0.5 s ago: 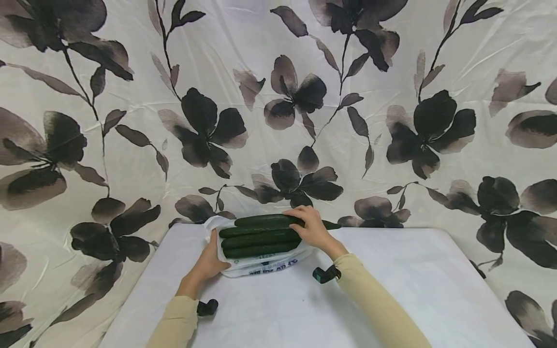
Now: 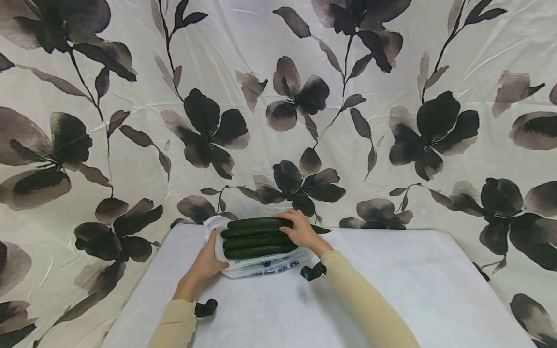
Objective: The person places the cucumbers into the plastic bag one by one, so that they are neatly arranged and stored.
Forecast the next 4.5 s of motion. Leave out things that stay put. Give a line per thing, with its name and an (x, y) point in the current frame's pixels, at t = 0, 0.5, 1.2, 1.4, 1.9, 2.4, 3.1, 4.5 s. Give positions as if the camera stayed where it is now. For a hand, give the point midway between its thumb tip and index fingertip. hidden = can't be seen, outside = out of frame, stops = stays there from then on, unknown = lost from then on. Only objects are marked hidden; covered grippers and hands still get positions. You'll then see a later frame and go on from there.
long dark green cucumber: (277, 224) (269, 227) (263, 228) (262, 229) stops
right hand: (269, 222) (261, 223) (254, 225) (253, 226) (251, 226) (250, 228) (251, 230) (276, 226)

